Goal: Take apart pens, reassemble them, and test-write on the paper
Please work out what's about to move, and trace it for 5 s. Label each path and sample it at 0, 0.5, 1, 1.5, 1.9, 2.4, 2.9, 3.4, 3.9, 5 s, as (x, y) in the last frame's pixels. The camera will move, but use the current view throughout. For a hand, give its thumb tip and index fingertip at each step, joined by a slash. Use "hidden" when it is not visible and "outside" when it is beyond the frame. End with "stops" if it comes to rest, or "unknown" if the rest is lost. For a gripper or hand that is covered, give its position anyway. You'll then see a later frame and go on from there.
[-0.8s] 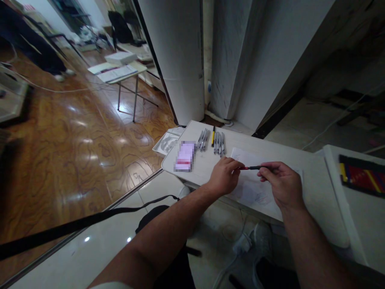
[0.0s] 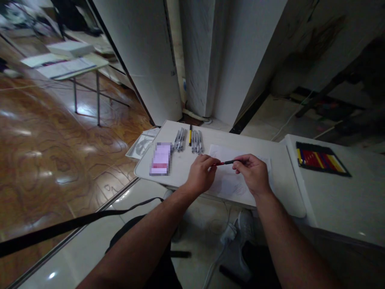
red and black pen: (219, 164) (220, 163) (220, 163) (218, 164) (218, 165) (221, 165) (221, 167) (220, 169) (225, 169) (225, 170)
left hand: (215, 166)/(220, 164) (214, 165)/(219, 163) (214, 165)/(220, 163) (214, 167)/(219, 165) (214, 167)/(220, 165) (218, 168)/(223, 165) (219, 171)/(223, 168) (218, 173)/(221, 170) (224, 173)/(227, 174) (226, 172)/(227, 173)

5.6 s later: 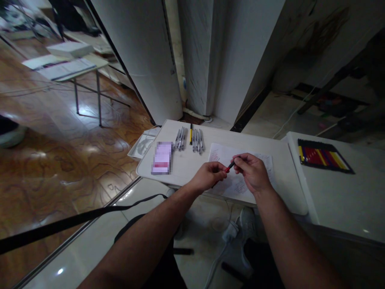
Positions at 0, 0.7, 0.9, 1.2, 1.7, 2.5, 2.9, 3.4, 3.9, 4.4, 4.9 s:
red and black pen: (226, 171) (225, 172) (226, 172) (226, 171) (225, 170) (227, 170) (227, 169) (241, 160) stops
right hand: (234, 159)/(234, 158) (235, 158)/(232, 155) (235, 159)/(233, 157) (234, 159)/(233, 158) (232, 158)/(234, 160) (231, 159)/(230, 158) (230, 161)/(231, 159) (252, 151)/(253, 151) (254, 150)/(254, 151) (250, 152)/(250, 152) (251, 151)/(250, 151)

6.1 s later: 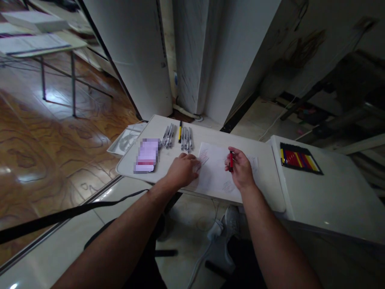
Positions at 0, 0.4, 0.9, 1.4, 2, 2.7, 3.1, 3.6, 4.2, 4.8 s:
red and black pen: (231, 161) (231, 158) (230, 158) (222, 166) (214, 171) stops
right hand: (228, 160)/(230, 149) (220, 158)/(219, 155) (220, 156)/(219, 155) (211, 166)/(210, 164) (204, 172)/(202, 172) (205, 171)/(203, 170) (205, 171)/(202, 170) (206, 171)/(204, 170) stops

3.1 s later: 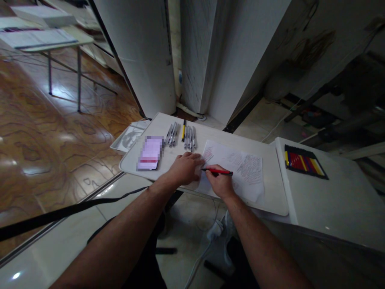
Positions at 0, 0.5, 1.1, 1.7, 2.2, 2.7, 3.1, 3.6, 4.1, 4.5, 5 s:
red and black pen: (217, 171) (218, 170) (219, 170) (220, 170) (220, 169) (219, 171) (221, 170) (224, 166) stops
right hand: (208, 171)/(205, 170) (209, 170)/(206, 169) (209, 169)/(207, 168) (210, 169)/(208, 167) (211, 169)/(208, 167) (210, 170)/(207, 169) (211, 169)/(209, 168) (214, 166)/(213, 165) stops

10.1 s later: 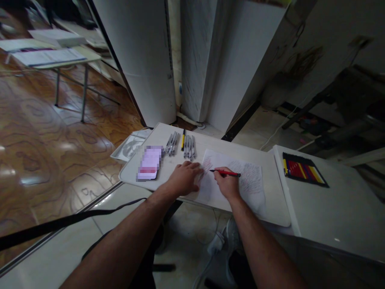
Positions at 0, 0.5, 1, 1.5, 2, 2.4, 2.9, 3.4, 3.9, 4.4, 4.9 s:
red and black pen: (226, 173) (227, 172) (230, 172) (227, 171) (223, 168) (222, 168) (221, 169) (223, 166) (222, 162) (233, 165) (254, 168)
left hand: (197, 190)/(205, 171) (196, 190)/(205, 171) (197, 191)/(204, 171) (202, 174)/(204, 169) (211, 179)/(213, 179) (210, 180)/(213, 179) (210, 182)/(213, 179) (211, 181)/(211, 181) (218, 178)/(213, 179) (231, 187)/(225, 187) (240, 187)/(238, 187)
right hand: (216, 171)/(214, 170) (218, 170)/(217, 168) (221, 169)/(220, 165) (232, 168)/(229, 158) (230, 163)/(230, 159) (228, 165)/(228, 160) (227, 165)/(226, 161) (228, 165)/(234, 156) (220, 172)/(219, 167) (230, 180)/(229, 178) (249, 183)/(248, 184)

